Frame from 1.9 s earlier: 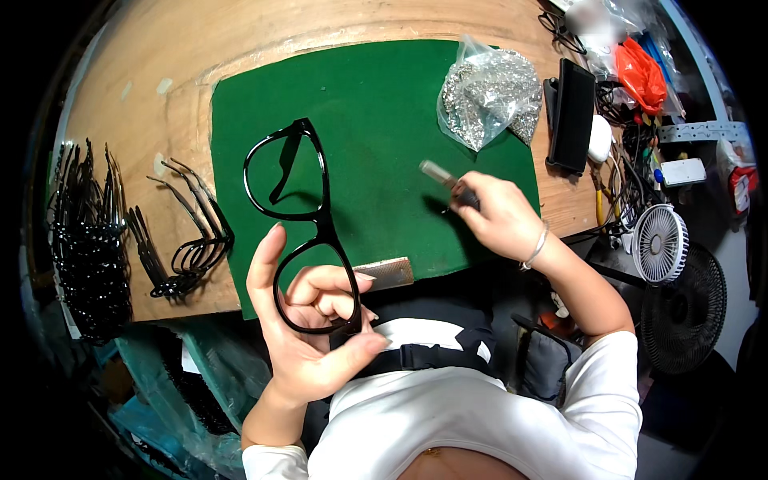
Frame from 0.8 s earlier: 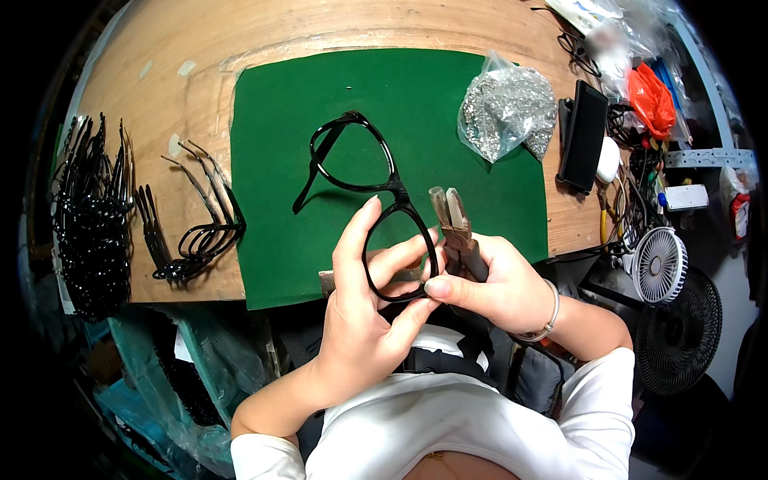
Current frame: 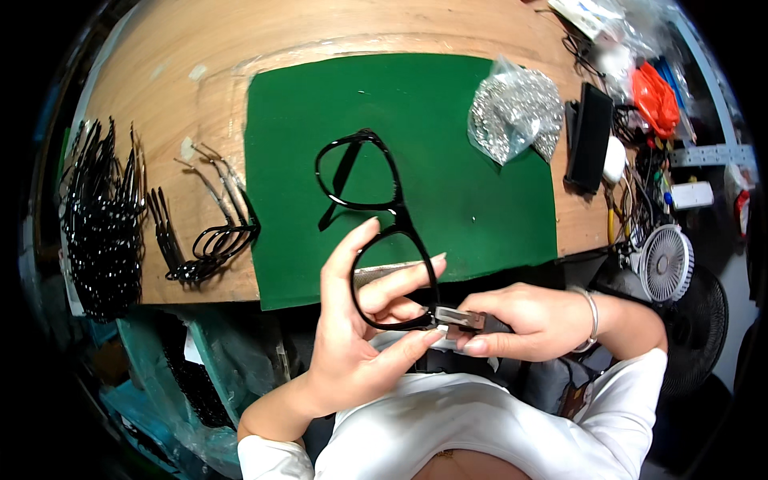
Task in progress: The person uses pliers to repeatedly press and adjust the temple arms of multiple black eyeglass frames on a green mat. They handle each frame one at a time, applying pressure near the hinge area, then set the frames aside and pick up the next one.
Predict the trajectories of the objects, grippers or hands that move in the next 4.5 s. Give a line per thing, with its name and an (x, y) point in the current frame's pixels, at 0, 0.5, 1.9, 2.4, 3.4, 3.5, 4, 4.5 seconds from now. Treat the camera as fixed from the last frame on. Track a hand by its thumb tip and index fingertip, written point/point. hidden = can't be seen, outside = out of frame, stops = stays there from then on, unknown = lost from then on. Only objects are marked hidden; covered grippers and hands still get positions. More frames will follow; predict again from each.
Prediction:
pliers with dark handles: (473, 320) (454, 309) (467, 217) (462, 214) (455, 294) (455, 292) (458, 249) (483, 231)
black eyeglass frame: (395, 215) (396, 215) (423, 280) (427, 288) (411, 339) (411, 339) (328, 271) (234, 222)
left hand: (432, 334)/(359, 222) (431, 318)/(364, 222) (432, 310)/(417, 264) (439, 323)/(427, 263) (419, 350)/(422, 299) (420, 349)/(423, 296) (342, 312)/(334, 266) (244, 237)/(226, 197)
right hand: (468, 353)/(464, 338) (452, 328)/(472, 308) (465, 237)/(471, 223) (436, 256)/(440, 266) (447, 313)/(468, 288) (451, 318)/(470, 298) (453, 262)/(457, 246) (479, 239)/(482, 223)

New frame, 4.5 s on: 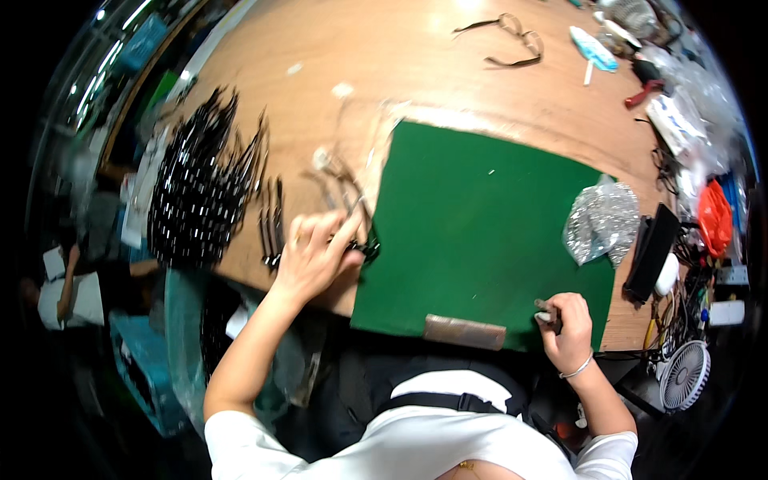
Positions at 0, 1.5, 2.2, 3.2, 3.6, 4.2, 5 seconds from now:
pliers with dark handles: (551, 314) (556, 310) (552, 290) (556, 258) (552, 323) (542, 304) (524, 373)
black eyeglass frame: (518, 37) (541, 197) (504, 285) (503, 289) (517, 282) (543, 280) (547, 304)
left hand: (359, 258)/(357, 220) (511, 191)/(506, 203) (473, 348)/(444, 274) (490, 370)/(456, 288) (511, 353)/(481, 281) (510, 341)/(495, 271) (508, 374)/(488, 283)
right hand: (545, 320)/(553, 308) (552, 319)/(560, 310) (551, 304)/(566, 278) (556, 275)/(564, 267) (521, 339)/(525, 333) (519, 328)/(513, 326) (518, 396)/(514, 379)

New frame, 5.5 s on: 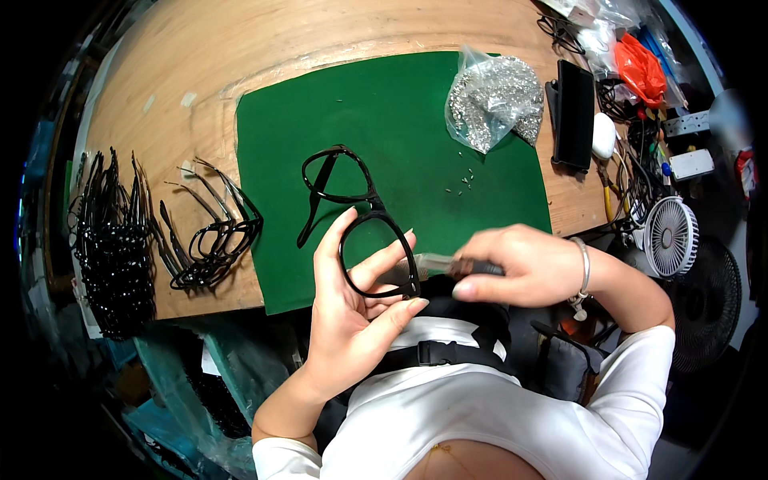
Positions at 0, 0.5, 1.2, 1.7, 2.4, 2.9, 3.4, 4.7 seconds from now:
pliers with dark handles: (461, 266) (471, 186) (456, 192) (456, 207) (458, 217) (454, 219) (463, 289) (474, 193)
black eyeglass frame: (372, 206) (377, 265) (407, 287) (422, 278) (422, 297) (421, 296) (403, 334) (310, 243)
left hand: (415, 300)/(351, 214) (411, 324)/(359, 259) (417, 306)/(406, 263) (435, 307)/(416, 255) (433, 330)/(420, 268) (437, 333)/(419, 273) (412, 347)/(413, 292) (322, 269)/(314, 227)
right hand: (462, 295)/(455, 271) (479, 205)/(481, 191) (469, 207)/(470, 192) (424, 244)/(429, 248) (428, 263)/(434, 258) (424, 265)/(434, 260) (455, 319)/(455, 307) (476, 204)/(483, 187)

